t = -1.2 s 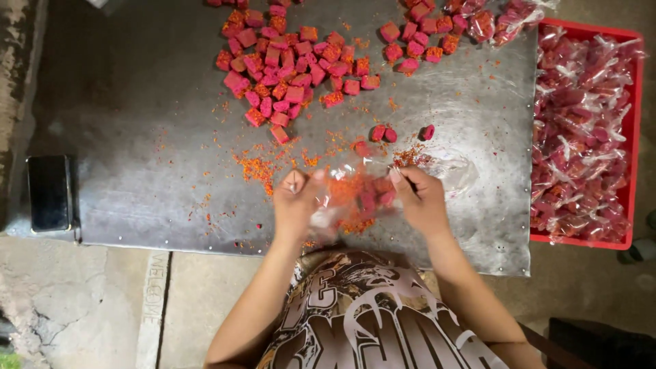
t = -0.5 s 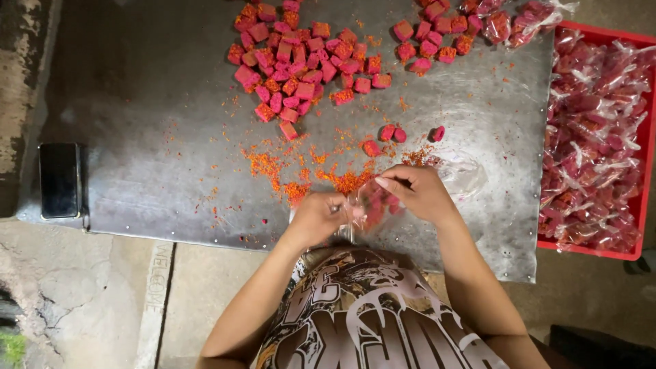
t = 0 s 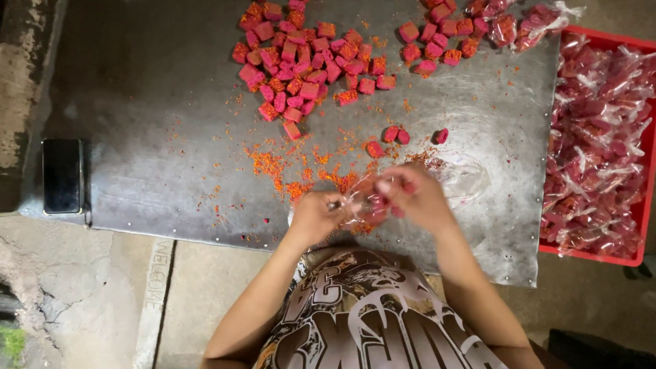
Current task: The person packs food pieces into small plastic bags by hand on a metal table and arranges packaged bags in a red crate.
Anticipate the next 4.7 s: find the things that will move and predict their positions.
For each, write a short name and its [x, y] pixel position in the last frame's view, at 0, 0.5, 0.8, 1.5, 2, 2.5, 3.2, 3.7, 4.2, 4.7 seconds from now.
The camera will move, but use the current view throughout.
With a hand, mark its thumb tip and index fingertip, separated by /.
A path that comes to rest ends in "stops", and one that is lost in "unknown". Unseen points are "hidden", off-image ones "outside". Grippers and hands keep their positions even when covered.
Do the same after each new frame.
small clear plastic bag: [360, 203] [348, 197] [356, 192] [292, 195] [318, 199] [318, 174] [337, 198] [351, 212] [341, 201] [351, 194]
handful of pink food cubes: [375, 84] [375, 84] [375, 84] [366, 90] [374, 103] [356, 201] [345, 210] [345, 206] [345, 202] [346, 199]
left hand: [357, 211]/[350, 214] [349, 197]/[344, 202] [344, 200]/[332, 205] [285, 209]/[279, 184] [305, 215]/[306, 188] [319, 202]/[327, 171] [321, 217]/[336, 174] [339, 222]/[351, 189] [329, 209]/[331, 190] [330, 199]/[330, 191]
right hand: [378, 192]/[377, 182] [388, 187]/[386, 186] [377, 193]/[377, 195] [365, 110]/[362, 75] [370, 106]/[376, 90] [368, 176]/[346, 185] [370, 182]/[343, 193] [347, 221]/[344, 207] [352, 221]/[361, 218] [357, 177]/[353, 170]

